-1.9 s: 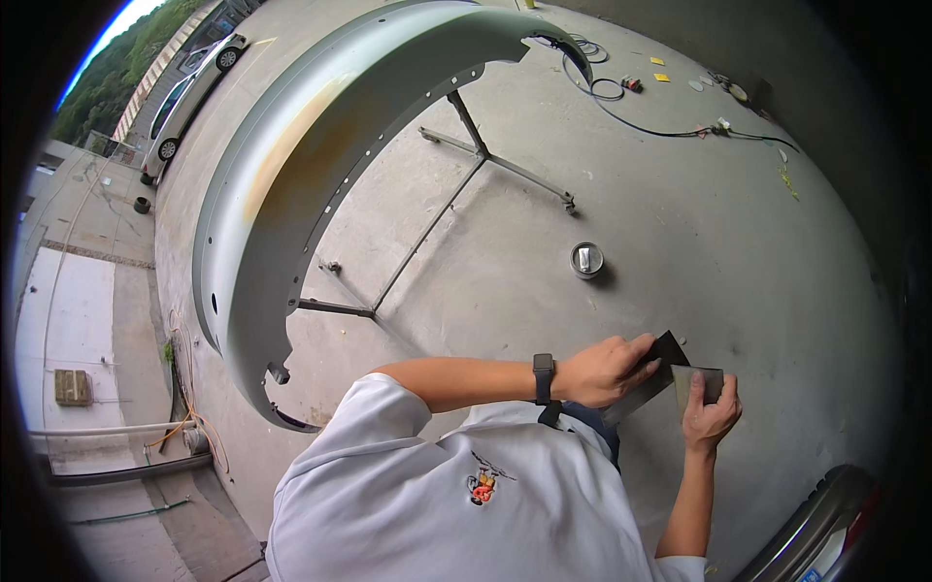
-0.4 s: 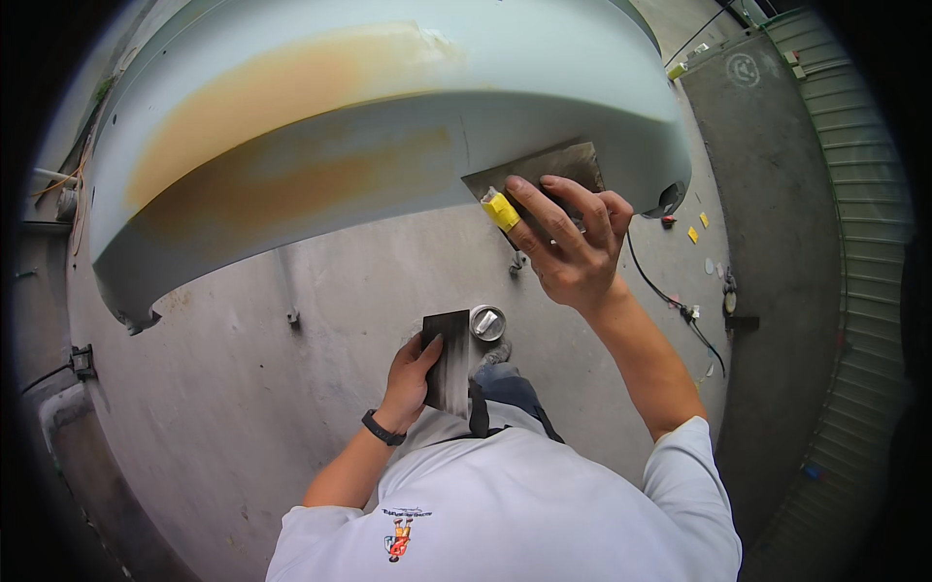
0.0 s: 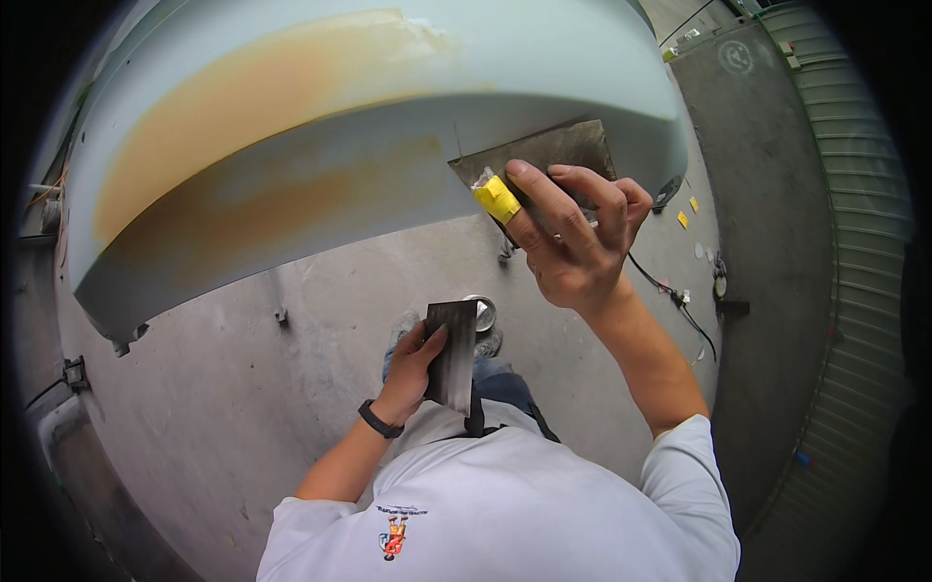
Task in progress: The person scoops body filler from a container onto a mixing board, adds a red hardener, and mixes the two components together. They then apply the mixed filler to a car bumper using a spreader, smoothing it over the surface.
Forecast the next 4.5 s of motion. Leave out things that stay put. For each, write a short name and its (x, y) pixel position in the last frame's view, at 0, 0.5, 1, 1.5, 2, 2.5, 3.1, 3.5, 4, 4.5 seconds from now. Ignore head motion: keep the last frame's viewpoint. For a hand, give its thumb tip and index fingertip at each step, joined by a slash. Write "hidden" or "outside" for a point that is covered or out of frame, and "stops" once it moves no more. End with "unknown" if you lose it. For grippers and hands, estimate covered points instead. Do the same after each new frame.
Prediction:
rectangular metal mixing board: (450, 356) (442, 347) (436, 347) (473, 429) (506, 440) (498, 366) (339, 357) (201, 362) (63, 323) (68, 340)
square metal spreader: (534, 175) (571, 282) (498, 384) (544, 401) (570, 430) (506, 373) (349, 363) (244, 372) (160, 325) (160, 323)
left hand: (442, 328)/(454, 322) (422, 319)/(441, 306) (415, 311)/(440, 300) (470, 415)/(473, 397) (496, 435)/(496, 421) (224, 315)/(178, 195) (142, 310)/(130, 208) (176, 396)/(177, 351) (55, 328)/(69, 312) (57, 343)/(69, 325)
right hand: (502, 221)/(508, 214) (577, 278)/(590, 253) (492, 372)/(500, 338) (537, 391)/(563, 373) (599, 410)/(581, 403) (537, 345)/(518, 335) (398, 323)/(386, 297) (263, 363)/(268, 341) (167, 318)/(179, 304) (168, 313)/(176, 302)

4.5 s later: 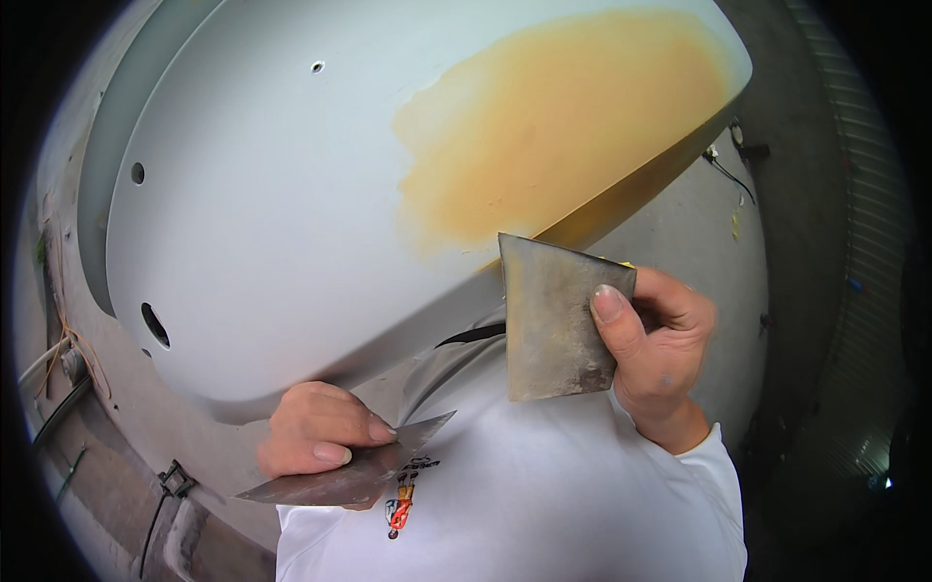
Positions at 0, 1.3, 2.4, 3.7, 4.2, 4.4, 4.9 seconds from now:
rectangular metal mixing board: (349, 469) (435, 444) (696, 417) (620, 511) (667, 479) (670, 457) (662, 433)
square metal spreader: (562, 316) (615, 320) (712, 401) (657, 474) (695, 449) (714, 423) (700, 436)
left hand: (326, 492)/(330, 448) (422, 474)/(397, 433) (708, 406)/(711, 387) (620, 512)/(622, 498) (673, 474)/(674, 459) (678, 460)/(680, 430) (674, 426)/(672, 412)
right hand: (589, 294)/(588, 279) (634, 329)/(636, 298) (730, 391)/(731, 374) (653, 485)/(670, 461) (696, 452)/(689, 440) (729, 415)/(717, 411) (706, 435)/(708, 422)

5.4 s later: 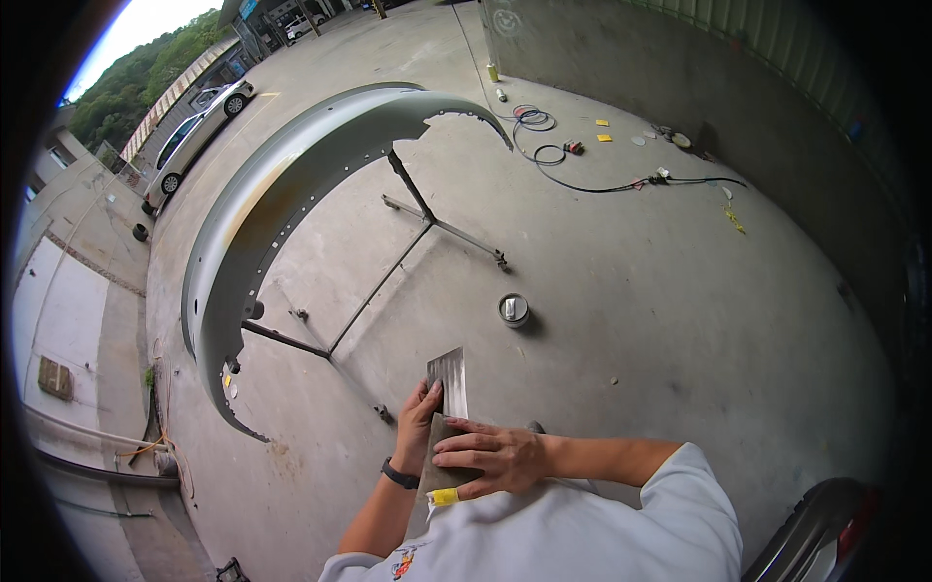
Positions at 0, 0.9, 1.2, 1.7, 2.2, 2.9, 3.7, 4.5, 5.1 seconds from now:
rectangular metal mixing board: (447, 387) (371, 359) (257, 256) (428, 160) (477, 249) (503, 297) (524, 302) (480, 303) (482, 309)
square metal spreader: (453, 454) (492, 333) (496, 307) (501, 270) (506, 240) (536, 309) (556, 279) (516, 314) (519, 327)
round metal can lid: (513, 308) (513, 308) (513, 308) (513, 308) (513, 308) (516, 305) (514, 319) (485, 318) (489, 323)
left hand: (433, 386)/(444, 378) (369, 370)/(371, 327) (253, 348)/(262, 265) (443, 202)/(432, 183) (518, 270)/(514, 276) (512, 317)/(506, 303) (520, 334)/(525, 307) (495, 329)/(483, 309) (500, 331)/(487, 315)
right hand: (468, 476)/(451, 478) (498, 346)/(496, 337) (486, 367)/(483, 356) (522, 252)/(525, 241) (512, 237)/(518, 222) (539, 302)/(546, 299) (556, 276)/(557, 271) (519, 315)/(519, 313) (518, 325)/(522, 326)

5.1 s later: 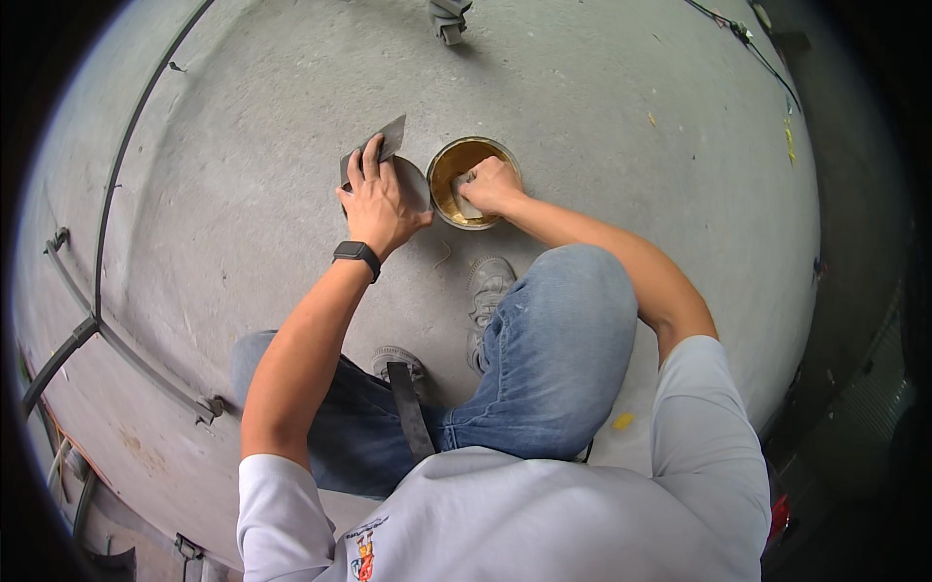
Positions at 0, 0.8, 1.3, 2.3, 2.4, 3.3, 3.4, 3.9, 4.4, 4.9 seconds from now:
rectangular metal mixing board: (374, 148) (380, 145) (404, 132) (470, 139) (470, 142) (468, 173) (461, 186) (456, 198) (425, 167) (400, 111)
square metal spreader: (467, 194) (491, 184) (518, 188) (594, 210) (596, 210) (524, 144) (529, 152) (614, 177) (555, 158) (561, 74)
round metal can lid: (393, 191) (395, 188) (415, 179) (455, 182) (455, 182) (437, 200) (434, 204) (407, 232) stops
left hand: (423, 214)/(387, 165) (424, 213)/(390, 163) (439, 209)/(413, 150) (480, 216)/(485, 152) (479, 218)/(484, 153) (429, 130)/(457, 91) (422, 143)/(454, 101) (412, 158)/(455, 109) (364, 147)/(408, 93) (337, 102)/(363, 71)
right hand: (467, 188)/(473, 187) (492, 178)/(494, 178) (527, 192)/(531, 177) (601, 218)/(606, 205) (603, 220)/(608, 206) (536, 199)/(503, 180) (541, 213)/(508, 198) (620, 211)/(606, 177) (596, 137)/(589, 99) (601, 86)/(567, 69)

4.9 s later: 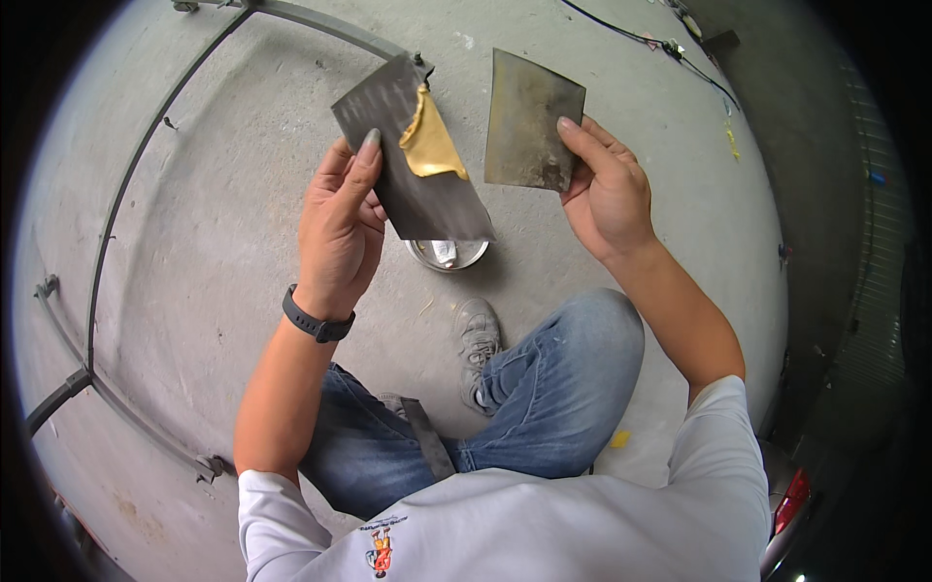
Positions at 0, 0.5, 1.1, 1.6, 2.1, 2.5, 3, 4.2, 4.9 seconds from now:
rectangular metal mixing board: (412, 157) (392, 176) (403, 166) (441, 193) (452, 199) (454, 198) (450, 194) (705, 360) hidden
square metal spreader: (532, 121) (371, 96) (386, 95) (422, 106) (428, 108) (430, 107) (422, 104) (723, 241) hidden
small hardener tube with red tip: (444, 252) (472, 226) (494, 207) (522, 184) (512, 190) (505, 189) (497, 202) (692, 150) hidden
left hand: (363, 148)/(380, 125) (351, 165)/(370, 148) (371, 152)/(386, 139) (413, 166)/(427, 151) (425, 172)/(439, 155) (428, 173)/(440, 154) (421, 166)/(433, 148) (708, 325)/(662, 232) unknown
right hand: (562, 126)/(535, 116) (454, 242)/(438, 240) (495, 210)/(482, 205) (507, 189)/(535, 192) (500, 193)/(536, 196) (497, 194)/(534, 196) (498, 210)/(535, 206) (738, 223)/(705, 188) unknown

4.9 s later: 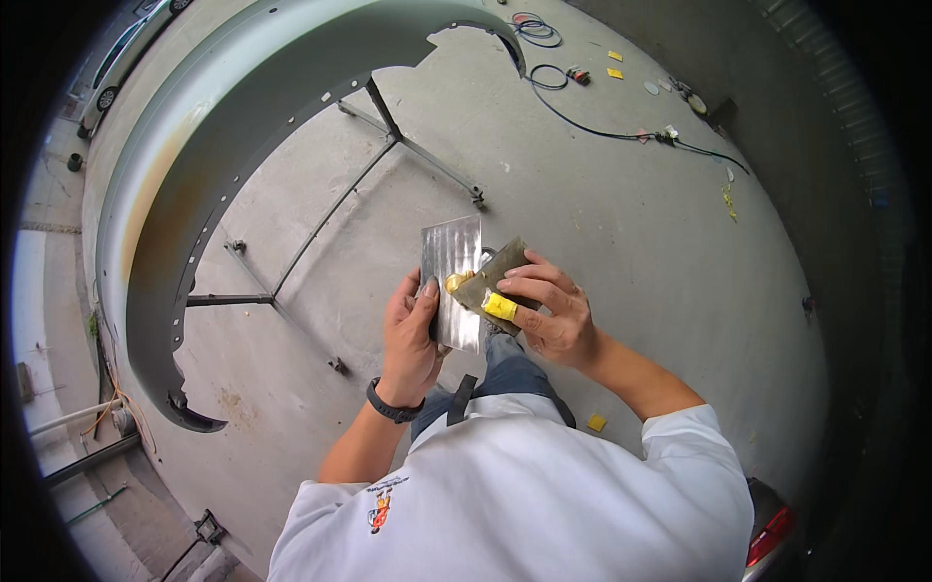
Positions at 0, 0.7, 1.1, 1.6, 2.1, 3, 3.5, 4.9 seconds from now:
rectangular metal mixing board: (451, 282) (292, 468) (273, 488) (269, 463) (272, 437) (256, 439) (251, 439) (277, 451)
square metal spreader: (495, 288) (316, 469) (285, 483) (282, 441) (276, 411) (293, 455) (288, 463) (304, 423)
left hand: (430, 287)/(444, 268) (282, 476)/(271, 453) (266, 496)/(250, 473) (254, 474)/(241, 448) (252, 448)/(240, 417) (244, 450)/(230, 417) (240, 451)/(225, 420) (255, 475)/(250, 428)
right hand: (514, 316)/(497, 310) (334, 477)/(320, 472) (304, 492)/(294, 494) (303, 461)/(291, 461) (312, 438)/(299, 439) (313, 442)/(298, 444) (307, 446)/(293, 450) (294, 417)/(274, 374)

